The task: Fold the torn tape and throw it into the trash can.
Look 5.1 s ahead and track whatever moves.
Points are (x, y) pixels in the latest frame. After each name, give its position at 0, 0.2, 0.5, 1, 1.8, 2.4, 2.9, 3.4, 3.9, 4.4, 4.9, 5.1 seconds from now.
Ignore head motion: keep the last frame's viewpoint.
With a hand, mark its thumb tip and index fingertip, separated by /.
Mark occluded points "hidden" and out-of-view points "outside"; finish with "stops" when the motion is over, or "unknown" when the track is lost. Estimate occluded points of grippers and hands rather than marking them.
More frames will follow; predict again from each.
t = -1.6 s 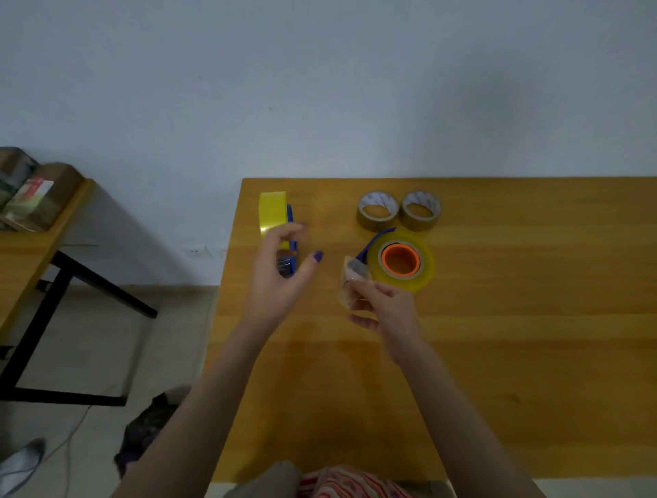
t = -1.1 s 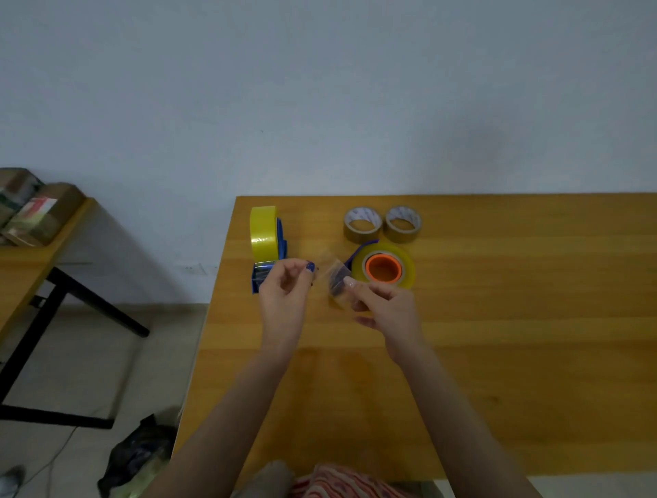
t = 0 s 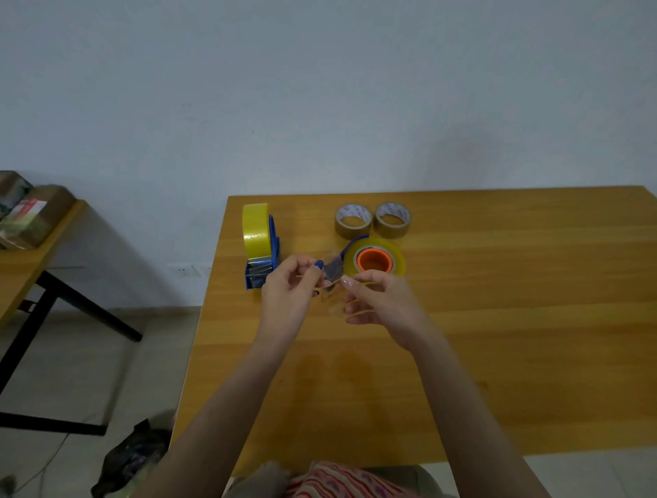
orange and navy tape dispenser: (344, 260) (344, 260) (344, 260) (344, 260) (344, 260) (344, 260) (344, 260) (342, 269) (326, 296) (327, 320) (324, 318) (334, 305)
large yellowish clear tape roll: (375, 261) (375, 261) (375, 261) (375, 261) (375, 261) (375, 261) (375, 261) (374, 266) (357, 299) (358, 308) (352, 289) (355, 265)
piece of clear tape: (332, 278) (332, 282) (329, 285) (333, 288) (333, 295) (311, 371) (309, 379) stops
left hand: (317, 265)/(324, 267) (317, 269)/(323, 272) (320, 282)/(322, 277) (327, 291)/(326, 280) (328, 296)/(319, 279) (306, 371)/(301, 367) (299, 309)/(306, 307) (320, 289)/(319, 276) (327, 290)/(319, 283) (334, 298)/(316, 316) (338, 288)/(319, 299) (342, 273)/(336, 291)
right hand: (342, 279)/(342, 283) (340, 279)/(340, 290) (335, 287)/(344, 290) (334, 287)/(352, 261) (333, 287)/(346, 274) (313, 362)/(316, 365) (383, 278)/(382, 281) (379, 266)/(406, 256) (369, 295)/(390, 283) (375, 317)/(391, 308) (373, 280)/(383, 271) (364, 244)/(372, 231)

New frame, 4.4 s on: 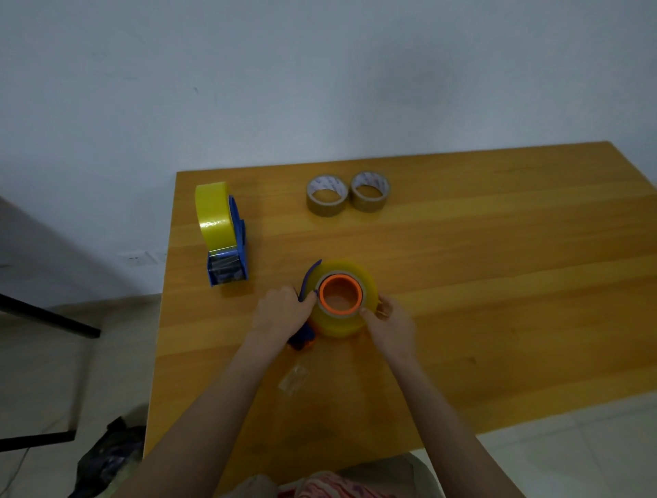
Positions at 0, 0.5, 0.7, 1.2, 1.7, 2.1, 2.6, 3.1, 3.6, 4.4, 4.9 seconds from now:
orange and navy tape dispenser: (308, 313) (306, 314) (317, 298) (313, 302) (302, 281) (308, 283) (318, 290) (315, 289) (312, 285) (293, 294) (294, 302)
large yellowish clear tape roll: (341, 296) (334, 277) (336, 250) (325, 253) (329, 229) (342, 234) (363, 248) (365, 245) (390, 214) (323, 248) (317, 248)
left hand: (314, 287)/(295, 309) (317, 276)/(297, 291) (321, 261)/(316, 279) (316, 263)/(319, 280) (294, 240)/(312, 249) (291, 235)/(298, 232) (308, 237)/(296, 224) (285, 238)/(297, 240) (280, 243)/(290, 257) (263, 246)/(284, 264) (261, 255)/(285, 274)
right hand: (361, 305)/(376, 292) (358, 268)/(367, 255) (347, 231)/(354, 213) (340, 211)/(337, 214) (335, 218)/(372, 212) (357, 220)/(365, 229) (381, 243)/(377, 240) (384, 245)/(376, 239) (382, 212)/(405, 174) (329, 294)/(302, 244) (352, 296)/(312, 269)

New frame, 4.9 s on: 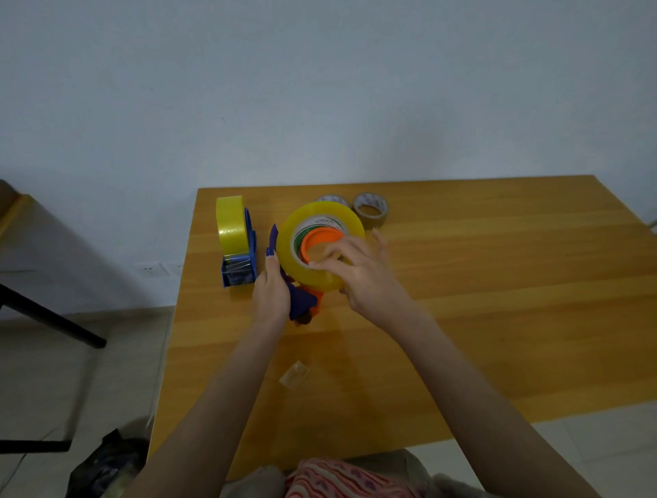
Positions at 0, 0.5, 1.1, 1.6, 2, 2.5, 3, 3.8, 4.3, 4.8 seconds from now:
orange and navy tape dispenser: (299, 291) (290, 274) (299, 293) (293, 291) (282, 295) (275, 297) (287, 309) (289, 315) (303, 321) (299, 300)
large yellowish clear tape roll: (320, 244) (310, 223) (297, 242) (278, 237) (265, 241) (253, 246) (273, 257) (293, 266) (328, 280) (285, 255)
left hand: (272, 253)/(292, 271) (261, 237)/(284, 241) (276, 245)/(305, 251) (263, 245)/(296, 249) (252, 250)/(286, 253) (237, 256)/(275, 254) (242, 263)/(281, 256) (286, 274)/(280, 265) (316, 283)/(312, 269) (252, 260)/(292, 259)
right hand: (350, 294)/(315, 266) (321, 242)/(348, 213) (298, 251)/(325, 201) (298, 258)/(297, 281) (287, 269)/(287, 284) (281, 272)/(281, 274) (304, 246)/(302, 257) (331, 207)/(335, 215) (355, 152)/(356, 156) (342, 175)/(341, 177)

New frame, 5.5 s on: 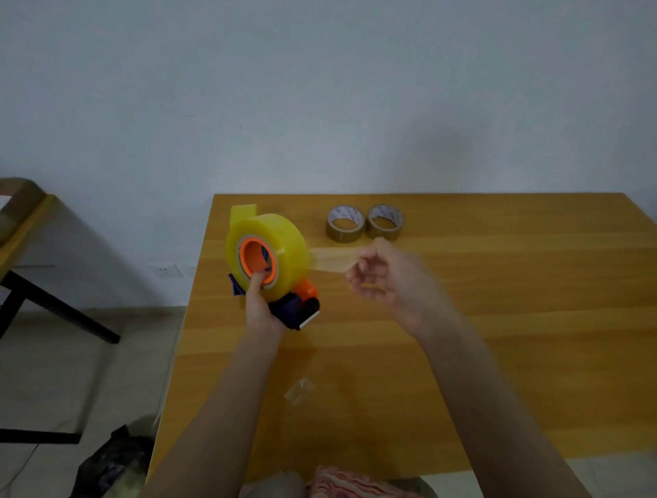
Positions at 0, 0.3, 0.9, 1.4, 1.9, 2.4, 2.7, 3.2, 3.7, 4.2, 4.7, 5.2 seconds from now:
orange and navy tape dispenser: (289, 299) (284, 328) (277, 312) (255, 297) (248, 298) (278, 307) (281, 308) (290, 288) (284, 266) (281, 264) (278, 264) (274, 265)
large yellowish clear tape roll: (267, 258) (279, 285) (288, 262) (278, 250) (258, 245) (285, 255) (307, 264) (277, 237) (249, 227) (243, 225) (245, 224) (239, 223)
left hand: (273, 271)/(284, 271) (273, 295)/(279, 294) (278, 273)/(275, 256) (266, 254)/(249, 232) (246, 248)/(227, 233) (273, 262)/(261, 249) (295, 266)/(284, 250) (249, 237)/(277, 241) (245, 228)/(262, 229) (249, 231)/(262, 228) (251, 230)/(271, 231) (244, 233)/(273, 237)
right hand: (357, 253)/(363, 269) (404, 151)/(416, 156) (357, 218)/(342, 238) (324, 250)/(333, 240) (346, 241)/(369, 239) (367, 188)/(404, 184) (386, 179)/(432, 171) (377, 216)/(393, 213) (335, 271)/(346, 273) (323, 295)/(334, 295) (313, 318)/(341, 318) (302, 319)/(304, 315)

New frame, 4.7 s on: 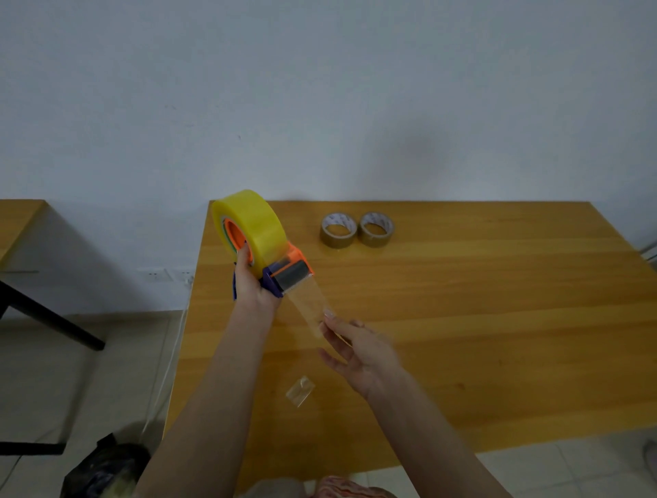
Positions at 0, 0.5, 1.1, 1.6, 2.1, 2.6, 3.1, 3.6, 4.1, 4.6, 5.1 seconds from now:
orange and navy tape dispenser: (281, 270) (278, 272) (292, 279) (303, 268) (286, 261) (283, 269) (291, 286) (306, 316) (302, 303) (307, 306) (325, 298)
large yellowish clear tape roll: (249, 232) (244, 232) (260, 233) (257, 229) (242, 213) (253, 214) (276, 230) (317, 266) (309, 262) (317, 270) (334, 270)
piece of clear tape: hidden hidden hidden (297, 359) (346, 300) (367, 209) (361, 216) (365, 225) (355, 226) (369, 246) (384, 247)
left hand: (256, 238)/(275, 239) (249, 241)/(277, 244) (266, 243)/(278, 240) (270, 240)/(294, 238) (257, 224)/(279, 228) (265, 228)/(286, 233) (281, 241)/(297, 251) (312, 276)/(314, 285) (292, 274)/(297, 277) (297, 275)/(284, 276) (319, 279)/(306, 269)
right hand: (318, 320)/(343, 320) (308, 322)/(309, 318) (298, 324)/(302, 322) (288, 366)/(290, 362) (347, 291)/(348, 299) (286, 266)/(363, 209) (320, 250)/(375, 214) (318, 243)/(368, 226) (309, 245)/(354, 230) (331, 256)/(372, 251) (339, 269)/(387, 248)

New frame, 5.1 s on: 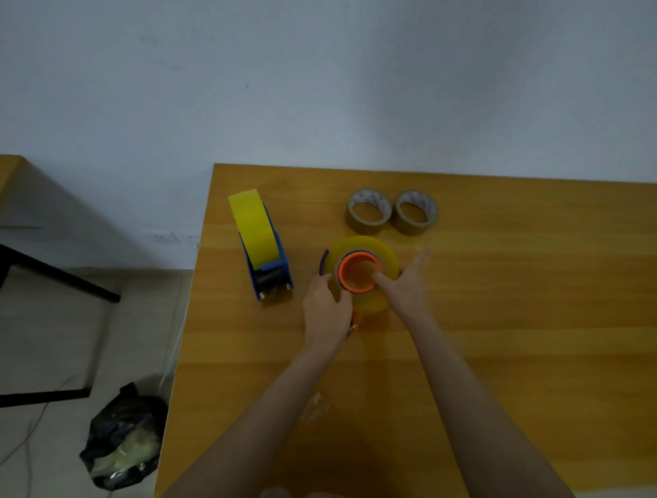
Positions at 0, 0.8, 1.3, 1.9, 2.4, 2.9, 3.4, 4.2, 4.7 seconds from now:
blue tape dispenser with yellow tape: (261, 244) (260, 243) (263, 243) (249, 264) (251, 282) (246, 287) stops
orange and navy tape dispenser: (347, 308) (338, 320) stops
piece of clear tape: (426, 247) (339, 152) (293, 154) (320, 202) (302, 214) (325, 248) (333, 327) (360, 360) (366, 370)
left hand: (341, 284)/(326, 267) (237, 254)/(227, 246) (252, 249)/(261, 252) (235, 274)/(216, 262) (242, 292)/(212, 276) (309, 268)/(310, 244) (328, 344)/(331, 340) (334, 342)/(331, 323) (354, 358)/(349, 324)
right hand: (367, 271)/(429, 247) (280, 202)/(348, 164) (245, 213)/(304, 154) (271, 241)/(326, 199) (281, 262)/(298, 207) (320, 240)/(322, 255) (340, 318)/(333, 306) (363, 354)/(371, 357) (367, 356)/(372, 360)

